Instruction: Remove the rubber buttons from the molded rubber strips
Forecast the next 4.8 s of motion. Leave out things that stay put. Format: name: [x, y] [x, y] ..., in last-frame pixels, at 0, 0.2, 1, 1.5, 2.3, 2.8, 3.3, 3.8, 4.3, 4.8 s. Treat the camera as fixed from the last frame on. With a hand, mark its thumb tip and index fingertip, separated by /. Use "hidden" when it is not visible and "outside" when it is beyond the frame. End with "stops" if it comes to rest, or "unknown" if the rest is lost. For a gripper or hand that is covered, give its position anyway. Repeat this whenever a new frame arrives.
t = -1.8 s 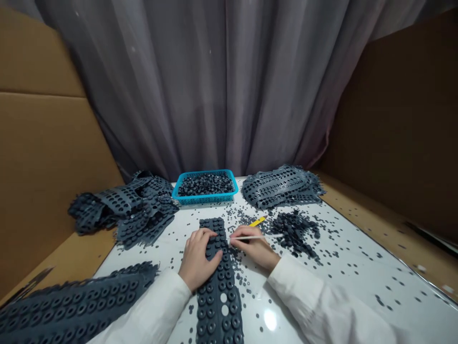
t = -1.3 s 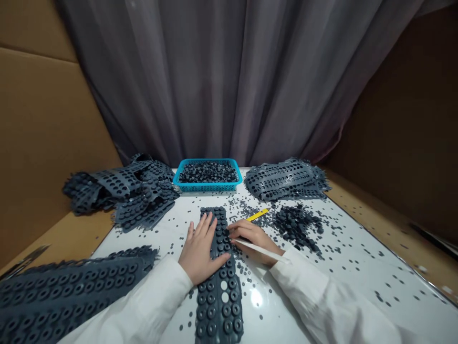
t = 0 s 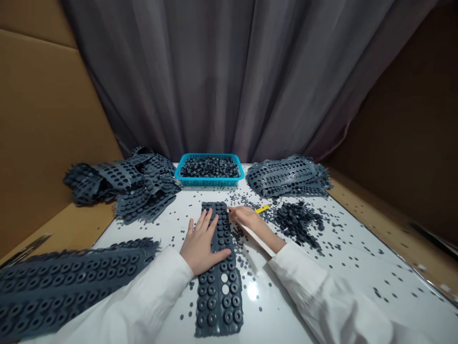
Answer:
thin white stick: [258, 240] [264, 226] [263, 227] [262, 230] [258, 226] [255, 235] [255, 221] [253, 208] [250, 216] [252, 211]
right hand: [232, 219]/[229, 220] [237, 214]/[235, 215] [235, 229]/[235, 230] [234, 230]/[234, 232] [230, 222]/[230, 223] [230, 221]/[226, 223] [236, 208]/[232, 209] [232, 206]/[231, 206] [227, 210]/[225, 211] [231, 201]/[229, 201]

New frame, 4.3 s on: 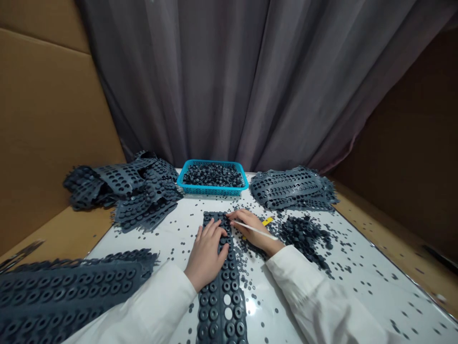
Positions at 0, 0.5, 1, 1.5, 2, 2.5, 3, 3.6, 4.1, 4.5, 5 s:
thin white stick: [255, 230] [257, 224] [253, 227] [247, 219] [247, 224] [251, 221] [250, 221] [248, 224] [247, 219] [248, 234] [252, 223]
right hand: [231, 222]/[229, 222] [235, 213]/[233, 212] [230, 217]/[228, 216] [229, 214]/[227, 213] [226, 216]/[223, 215] [230, 217]/[229, 217] [229, 221]/[227, 221] [228, 214]/[223, 211] [227, 221]/[224, 220] [226, 224]/[222, 222] [234, 211]/[231, 210]

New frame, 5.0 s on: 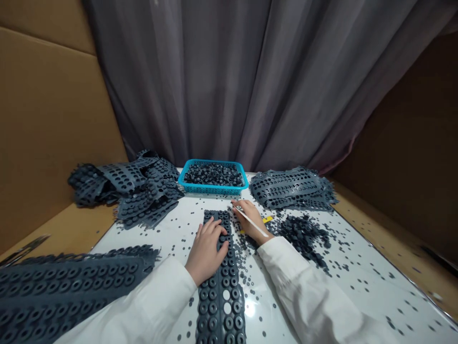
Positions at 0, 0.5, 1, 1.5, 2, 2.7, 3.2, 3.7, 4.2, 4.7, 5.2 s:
thin white stick: [251, 222] [249, 227] [252, 231] [258, 227] [257, 231] [251, 241] [263, 232] [260, 242] [257, 249] [260, 245] [266, 242]
left hand: [224, 240]/[226, 237] [216, 237]/[219, 228] stops
right hand: [234, 209]/[231, 209] [228, 226]/[227, 227] [228, 226]/[225, 226] [231, 221]/[229, 221] [229, 229]/[228, 230] [228, 229]/[223, 227] [235, 223]/[234, 224] [232, 237]/[230, 239] [231, 233]/[229, 233] [230, 238]/[228, 238] [237, 227]/[234, 227]

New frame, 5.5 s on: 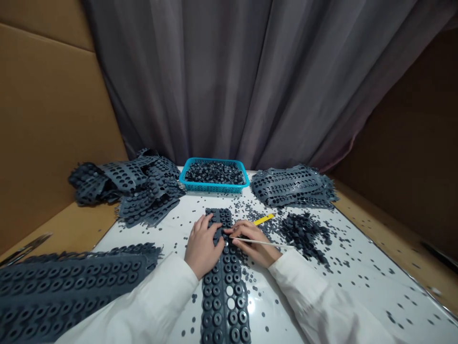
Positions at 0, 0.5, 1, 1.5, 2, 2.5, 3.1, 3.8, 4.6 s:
thin white stick: [265, 243] [264, 253] [263, 253] [267, 246] [267, 260] [265, 255] [272, 264] [272, 264] [266, 261]
left hand: [219, 236]/[221, 225] [219, 237]/[221, 225] [219, 237]/[221, 225] [218, 235]/[221, 225] [218, 236]/[221, 225] [218, 237]/[221, 225] [218, 236]/[221, 225] [218, 237]/[221, 225] [213, 239]/[214, 238]
right hand: [234, 240]/[233, 241] [233, 240]/[231, 239] [232, 241]/[230, 241] [239, 238]/[237, 239] [234, 252]/[232, 251] [236, 241]/[234, 239] [237, 259]/[235, 258] [237, 259]/[235, 258] [232, 253]/[230, 253]

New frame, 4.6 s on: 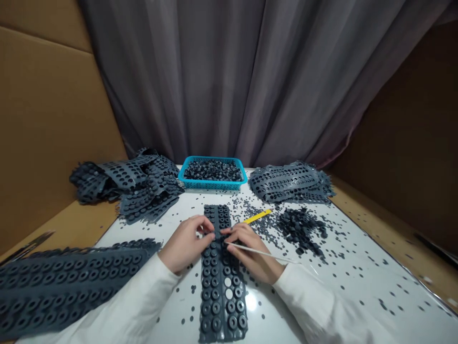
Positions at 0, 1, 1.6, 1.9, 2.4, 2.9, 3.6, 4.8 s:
thin white stick: [262, 252] [254, 259] [252, 269] [250, 246] [250, 252] [248, 238] stops
left hand: [211, 233]/[212, 231] [206, 257]/[205, 249] stops
right hand: [229, 246]/[227, 246] [225, 244]/[223, 243] [220, 245]/[219, 245] [221, 242]/[220, 242] [221, 234]/[219, 234] [220, 236]/[219, 237] [220, 237]/[219, 238] [220, 224]/[217, 223]

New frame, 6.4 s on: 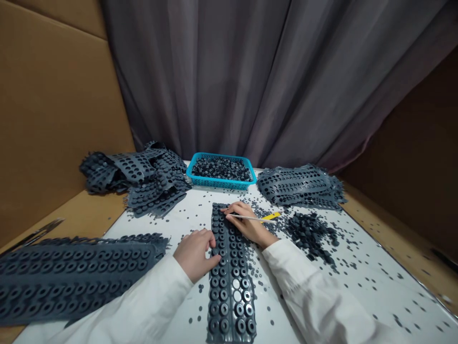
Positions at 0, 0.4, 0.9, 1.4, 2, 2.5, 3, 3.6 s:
thin white stick: [250, 219] [249, 219] [249, 212] [249, 217] [246, 207] [247, 207] [241, 205] [242, 209]
right hand: [227, 215]/[226, 217] [227, 216]/[225, 216] [229, 210]/[227, 211] [228, 209]/[225, 209] [227, 206]/[226, 208] [227, 200]/[224, 199] [222, 205]/[220, 205] [222, 205]/[220, 204]

